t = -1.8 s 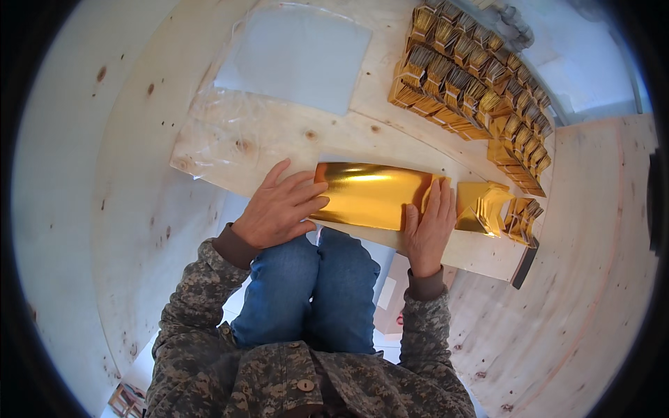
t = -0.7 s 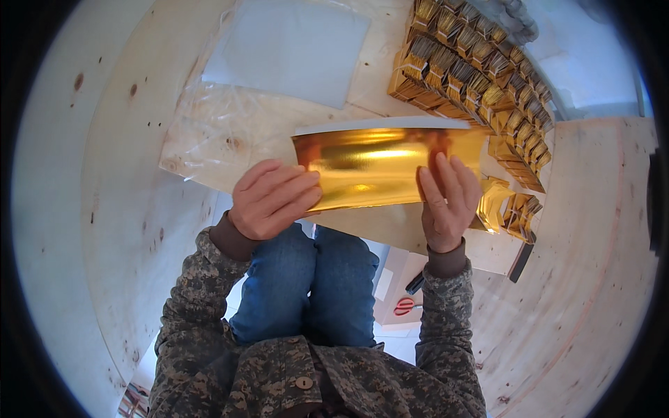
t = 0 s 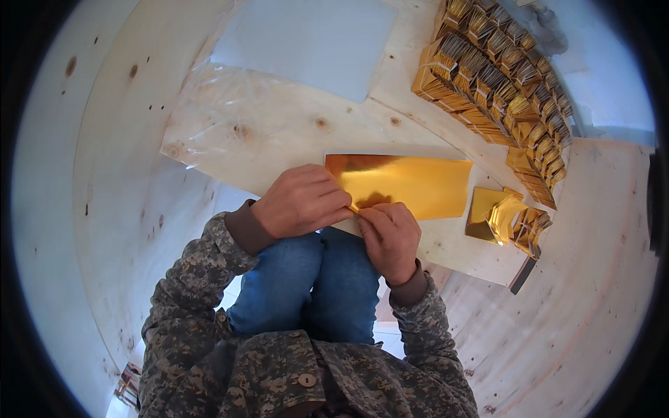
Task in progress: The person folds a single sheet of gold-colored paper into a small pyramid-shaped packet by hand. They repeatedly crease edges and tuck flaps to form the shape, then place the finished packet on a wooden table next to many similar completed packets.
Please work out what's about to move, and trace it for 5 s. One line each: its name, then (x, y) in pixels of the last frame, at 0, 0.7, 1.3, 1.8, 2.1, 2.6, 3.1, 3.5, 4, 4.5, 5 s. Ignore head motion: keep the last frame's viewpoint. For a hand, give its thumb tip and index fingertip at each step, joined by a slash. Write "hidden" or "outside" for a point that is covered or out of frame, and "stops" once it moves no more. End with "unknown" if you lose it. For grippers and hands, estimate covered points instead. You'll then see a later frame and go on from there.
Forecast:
gold foil paper sheet: (401, 188) (402, 184) (403, 183) (406, 180) (401, 176) (396, 179) (395, 183) (404, 175) (405, 174) (399, 185) (397, 188)
left hand: (345, 214)/(341, 202) (329, 189)/(340, 164) (355, 246)/(361, 194) (357, 247)/(362, 189) (352, 222)/(344, 162) (338, 176)/(322, 139) (342, 173)/(338, 136) (347, 169)/(347, 151) (343, 159)/(342, 164) (328, 156)/(327, 158) (320, 157)/(317, 159)
right hand: (360, 220)/(362, 211) (382, 203)/(384, 194) (388, 197)/(384, 179) (392, 196)/(390, 176) (392, 204)/(400, 180) (378, 227)/(374, 213) (402, 183)/(407, 161) (378, 159)/(383, 153) (374, 156)/(380, 151) (371, 196)/(381, 167) (379, 196)/(399, 168)

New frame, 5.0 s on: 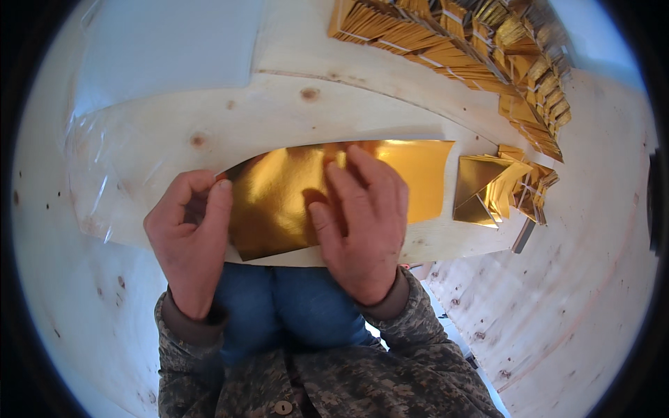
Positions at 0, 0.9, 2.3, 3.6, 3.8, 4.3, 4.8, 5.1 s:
gold foil paper sheet: (340, 192) (331, 193) (344, 185) (352, 177) (338, 181) (343, 172) (339, 158) (336, 152)
left hand: (219, 182)/(218, 185) (221, 183)/(216, 181) (277, 185)/(312, 164) (269, 173)/(314, 157) (268, 173)/(312, 157) (271, 164)/(311, 149) (330, 207)/(328, 164) (382, 231)/(345, 168)
right hand: (320, 205)/(336, 163) (379, 176)/(424, 145) (379, 182)/(412, 141) (296, 254)/(287, 216) (356, 202)/(358, 164) (341, 173)/(324, 137) (342, 146)/(321, 119) (343, 137)/(323, 110)

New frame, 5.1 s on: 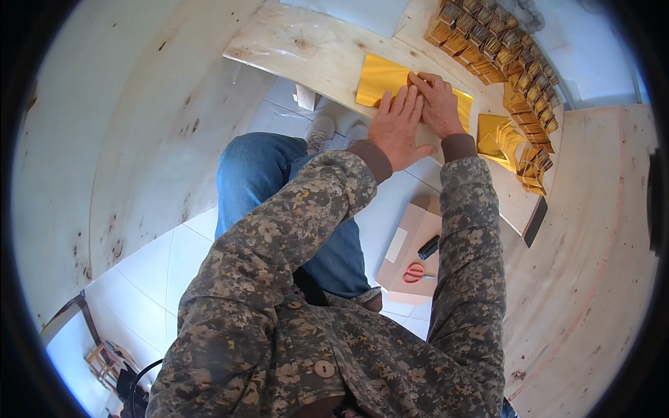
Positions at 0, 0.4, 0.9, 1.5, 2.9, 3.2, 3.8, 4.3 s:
left hand: (432, 147)/(419, 96) (427, 156)/(411, 105) (418, 161)/(402, 110) (403, 148)/(372, 103) (347, 121)/(366, 107) (347, 122)/(360, 111) (372, 100)/(374, 84) (365, 83)/(372, 67)
right hand: (416, 95)/(410, 76) (414, 93)/(411, 75) (408, 94)/(413, 73) (409, 93)/(413, 71) (415, 109)/(425, 88) (394, 121)/(401, 99) (387, 114)/(391, 110) (401, 109)/(406, 103)

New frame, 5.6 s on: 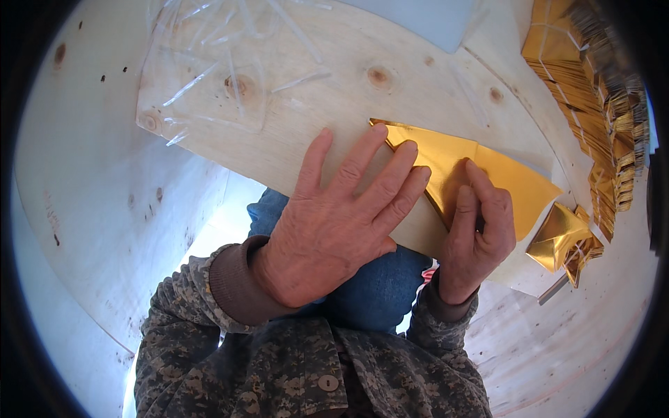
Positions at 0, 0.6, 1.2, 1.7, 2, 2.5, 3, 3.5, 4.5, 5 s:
gold foil paper sheet: (476, 182) (476, 180) (478, 182) (476, 184) (471, 186) (472, 185) (474, 184) (474, 182) (482, 187) (481, 169)
right hand: (465, 185)/(472, 159) (465, 187)/(471, 161) (466, 186)/(473, 162) (458, 186)/(469, 162) (452, 189)/(466, 165) (456, 187)/(466, 164) (459, 185)/(468, 163) (463, 181)/(469, 163) (465, 168)/(468, 154) (467, 147)/(470, 130)

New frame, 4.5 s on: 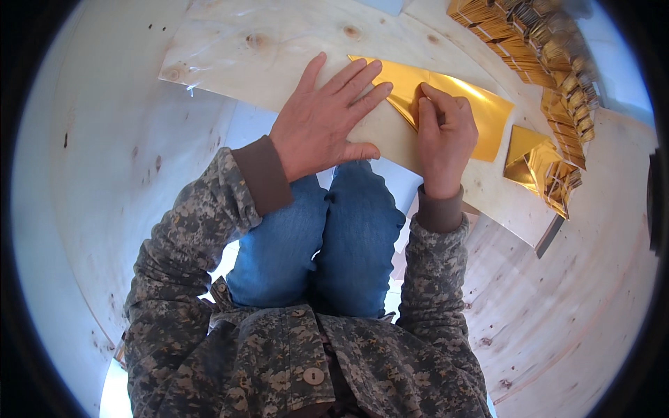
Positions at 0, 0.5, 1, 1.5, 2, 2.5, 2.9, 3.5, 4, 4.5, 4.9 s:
left hand: (375, 155)/(389, 85) (366, 141)/(394, 88) (355, 127)/(394, 86) (351, 125)/(394, 85) (351, 122)/(393, 85) (350, 121)/(392, 84) (348, 118)/(385, 72) (355, 135)/(393, 82) (359, 137)/(398, 93) (360, 136)/(402, 95) (364, 139)/(405, 94)
right hand: (425, 100)/(425, 89) (425, 91)/(425, 80) (438, 121)/(438, 117) (421, 131)/(434, 107) (370, 138)/(405, 99) (375, 150)/(414, 111) (379, 156)/(413, 115) (381, 158)/(412, 114) (401, 164)/(444, 130) (403, 167)/(442, 133) (407, 166)/(432, 138)

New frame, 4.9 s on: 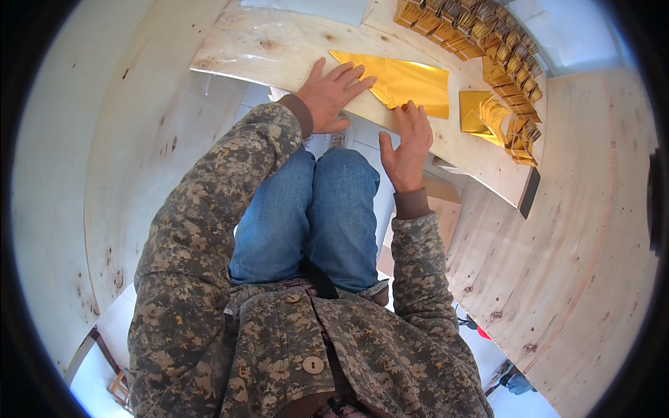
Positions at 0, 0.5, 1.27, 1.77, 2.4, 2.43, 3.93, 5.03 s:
right hand: (381, 135)/(396, 108) (388, 114)/(392, 102) (391, 102)/(396, 94) (390, 100)/(396, 98) (393, 106)/(397, 102) (393, 106)/(397, 103) (367, 123)/(384, 94) (363, 93)/(373, 64)

